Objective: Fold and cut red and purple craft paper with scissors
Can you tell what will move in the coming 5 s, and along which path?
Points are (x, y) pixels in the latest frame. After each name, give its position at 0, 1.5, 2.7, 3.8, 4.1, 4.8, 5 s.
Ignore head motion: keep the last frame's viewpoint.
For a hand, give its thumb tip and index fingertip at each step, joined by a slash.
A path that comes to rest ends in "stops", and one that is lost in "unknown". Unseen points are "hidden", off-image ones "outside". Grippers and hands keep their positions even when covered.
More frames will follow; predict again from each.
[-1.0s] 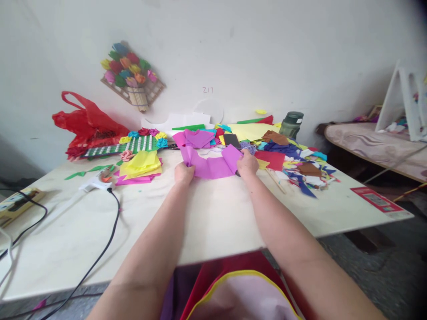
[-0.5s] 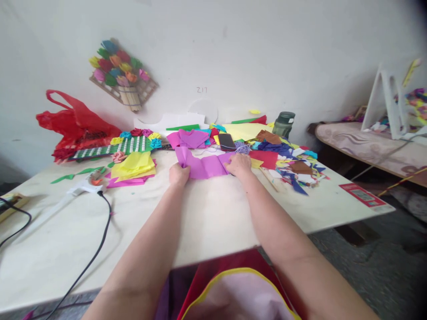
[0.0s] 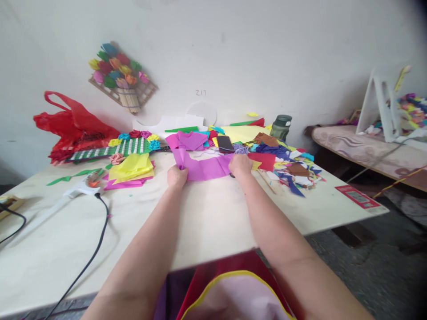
red paper square: (264, 161) (268, 160) (215, 154) (176, 172) (180, 172) (184, 169) (178, 168)
right hand: (233, 161)/(233, 161) (244, 158)/(246, 156) (225, 139)/(219, 132) (196, 166)/(190, 164) (199, 165)/(194, 161) (214, 164)/(212, 162) (216, 163)/(216, 159)

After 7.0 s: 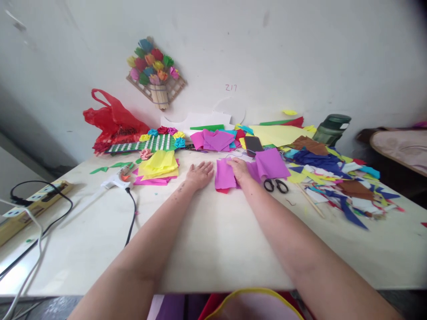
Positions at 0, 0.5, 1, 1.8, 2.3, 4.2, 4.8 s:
purple crepe paper strip: (232, 177) (239, 174) (248, 172) (252, 170) (251, 171) (248, 173) (248, 173)
red paper square: (223, 190) (219, 185) (214, 179) (219, 178) (208, 177) stops
left hand: (213, 172)/(215, 165) (200, 157)/(198, 156) (203, 170)/(196, 160) (213, 173)/(205, 172) (196, 171)/(194, 173) unknown

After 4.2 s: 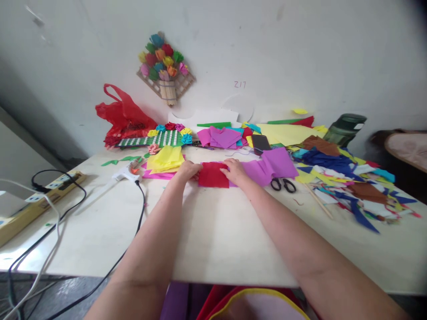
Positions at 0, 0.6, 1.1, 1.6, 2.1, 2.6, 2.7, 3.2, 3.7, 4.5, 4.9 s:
right hand: (221, 169)/(220, 164) (232, 165)/(226, 162) (231, 166)/(227, 165) (227, 164)/(227, 167) (227, 163)/(227, 165) (226, 163)/(227, 165) (226, 164)/(227, 164) (226, 162)/(224, 158) (202, 180)/(203, 169) (204, 182)/(202, 169) (211, 175)/(211, 165)

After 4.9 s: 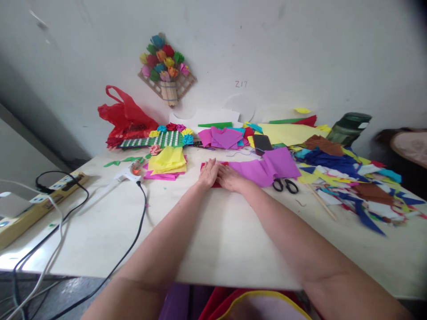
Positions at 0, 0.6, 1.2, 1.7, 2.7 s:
left hand: (217, 162)/(215, 159) (226, 172)/(219, 164) unknown
right hand: (212, 176)/(212, 166) (228, 171)/(226, 162) (232, 167)/(232, 159) (231, 168)/(231, 160) (228, 173)/(225, 167)

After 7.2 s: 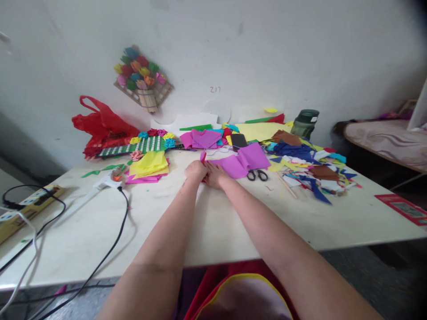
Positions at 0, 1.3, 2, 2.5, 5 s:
purple crepe paper strip: (234, 164) (235, 159) (234, 159) (234, 159) (220, 152)
red paper square: (204, 169) (207, 165) (207, 165) (207, 164) (203, 156)
right hand: (201, 177)/(202, 164) (213, 165)/(212, 157) (208, 169)/(207, 161) (208, 169)/(208, 160) (245, 162)/(246, 157)

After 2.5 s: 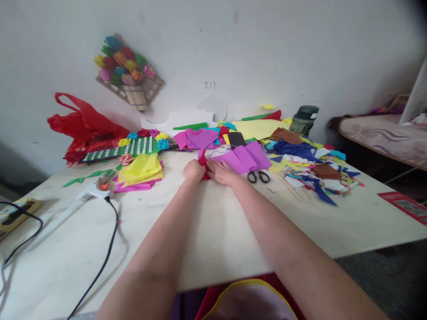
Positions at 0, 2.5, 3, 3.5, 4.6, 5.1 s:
purple crepe paper strip: (234, 160) (218, 154) (216, 153) stops
red paper square: (204, 166) (200, 158) (198, 156) (197, 154) stops
black-handled scissors: (258, 175) (258, 175) (254, 175) hidden (251, 162) (233, 151)
small yellow paper scrap: (276, 167) hidden hidden hidden (241, 175) (234, 181)
left hand: (204, 167)/(199, 166) (200, 157)/(196, 158) (199, 156)/(195, 156) stops
right hand: (206, 173)/(205, 162) (245, 163)/(246, 157) (254, 176)/(252, 170) unknown

